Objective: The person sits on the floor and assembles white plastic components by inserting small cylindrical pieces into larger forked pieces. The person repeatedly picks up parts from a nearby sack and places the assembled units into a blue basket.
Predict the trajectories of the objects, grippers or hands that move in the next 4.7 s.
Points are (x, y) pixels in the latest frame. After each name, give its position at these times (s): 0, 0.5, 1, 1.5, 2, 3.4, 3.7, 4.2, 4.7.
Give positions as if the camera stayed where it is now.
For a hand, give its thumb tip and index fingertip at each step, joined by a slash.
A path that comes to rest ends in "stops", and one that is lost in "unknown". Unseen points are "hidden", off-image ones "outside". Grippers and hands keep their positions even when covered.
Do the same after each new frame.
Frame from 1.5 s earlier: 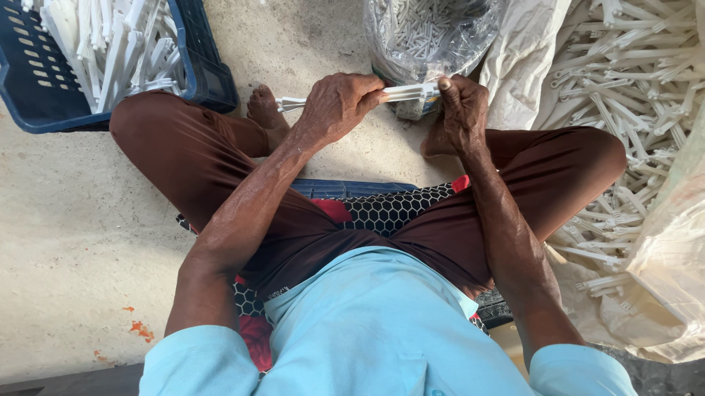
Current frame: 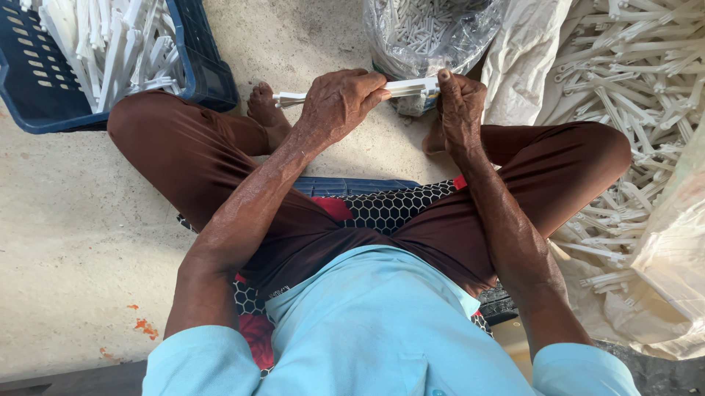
white forked plastic piece: hidden hidden hidden hidden hidden (655, 245) (613, 145) (392, 78) (378, 75)
small white cylindrical pin: hidden hidden hidden hidden hidden hidden hidden (475, 103) (479, 85)
left hand: (390, 96)/(380, 91) outside (326, 27)/(310, 10) (346, 40)/(343, 30) (348, 55)/(344, 46) (383, 57)/(373, 44) (476, 117)/(482, 53) (390, 87)/(386, 77) (386, 84)/(374, 83)
right hand: (446, 74)/(440, 103) (491, 102)/(483, 113) (575, 116)/(593, 106) (590, 241)/(589, 237) (566, 252)/(565, 251) (675, 271)/(677, 265) outside/(695, 176) (482, 92)/(483, 73) (494, 77)/(491, 79)

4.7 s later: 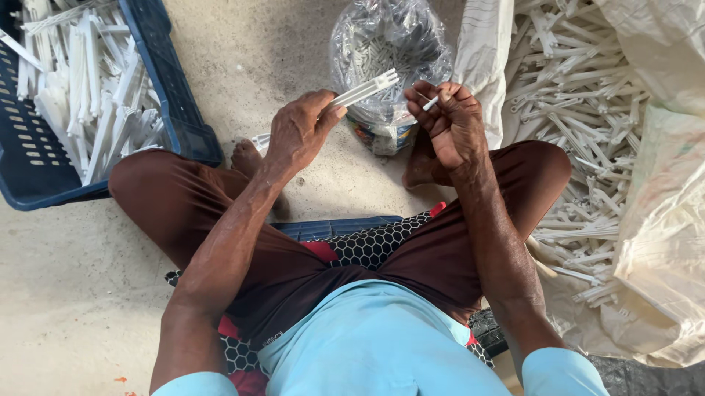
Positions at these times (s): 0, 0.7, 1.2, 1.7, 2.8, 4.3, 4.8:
white forked plastic piece: (336, 105) (338, 113) (342, 117) (345, 117) stops
small white cylindrical pin: (431, 103) (422, 93) (398, 101) (402, 102) hidden hidden hidden
left hand: (344, 112)/(334, 112) (345, 118)/(340, 116) (347, 122)/(342, 119) (351, 122)/(346, 122) stops
right hand: (442, 95)/(441, 96) (424, 93)/(427, 85) (404, 103)/(406, 96) (409, 104)/(410, 96) (406, 97)/(413, 103) (405, 98)/(410, 106) (411, 98)/(411, 111)

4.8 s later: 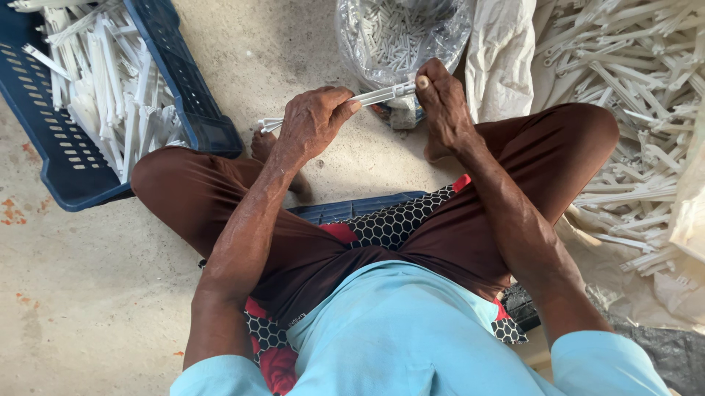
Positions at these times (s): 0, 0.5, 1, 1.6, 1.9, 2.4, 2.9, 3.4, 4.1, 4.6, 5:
white forked plastic piece: (355, 102) (356, 99) (349, 99) (348, 99) (349, 97) (349, 97) (366, 94) (354, 93) (340, 102) (339, 103) (344, 102)
left hand: (360, 105)/(352, 107) (361, 105)/(353, 101) (361, 106)/(353, 101) (361, 108)/(354, 105) (361, 106)/(353, 104) (361, 104)/(355, 103) (380, 100)/(374, 91) (362, 102)/(355, 92) (349, 110)/(342, 105) (351, 111)/(341, 108) (355, 110)/(343, 105)
right hand: (421, 74)/(422, 89) (422, 72)/(424, 100) (421, 72)/(429, 101) (418, 75)/(418, 101) (419, 77)/(429, 91) (418, 79)/(426, 93) (448, 76)/(446, 88) (440, 95)/(444, 91) (405, 79)/(416, 108) (404, 84)/(412, 81) (407, 74)/(414, 103)

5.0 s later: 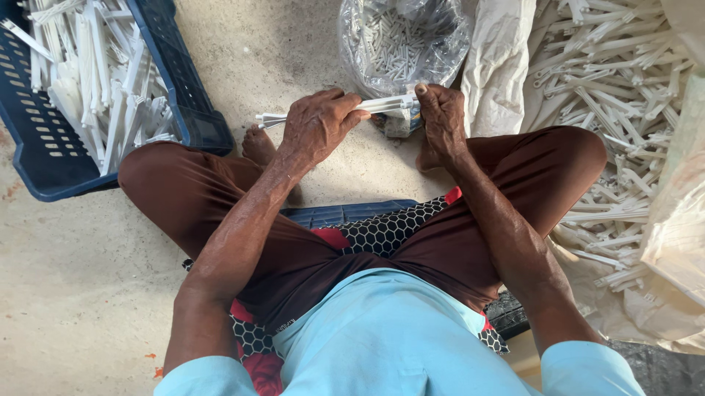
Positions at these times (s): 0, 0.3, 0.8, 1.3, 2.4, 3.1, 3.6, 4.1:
left hand: (368, 117)/(355, 112) (367, 112)/(357, 104) (371, 115)/(357, 106) (367, 115)/(356, 104) (110, 47)/(101, 53) (326, 98)/(320, 71) (324, 110)/(317, 81) (363, 108)/(359, 75)
right hand: (419, 85)/(422, 113) (418, 94)/(426, 103) (423, 88)/(419, 115) (415, 85)/(422, 110) (415, 110)/(419, 112) (657, 171)/(693, 176) unknown

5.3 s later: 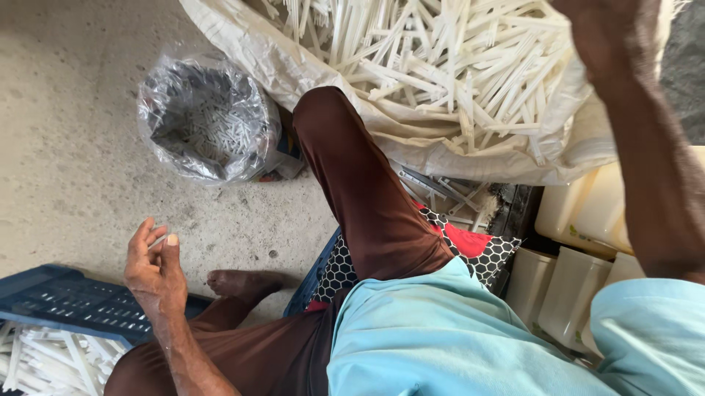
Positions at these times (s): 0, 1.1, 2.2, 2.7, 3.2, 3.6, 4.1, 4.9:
large white sack of plastic parts: (463, 72) (465, 68) (465, 26) stops
left hand: (176, 233)/(148, 218) (152, 248)/(122, 237) (174, 252)/(147, 242) (150, 279)/(109, 272) (106, 257)/(59, 248) outside (14, 242)/outside (87, 207)/(37, 198)
right hand: (556, 11)/outside (585, 22)/outside (428, 44)/(417, 17) unknown

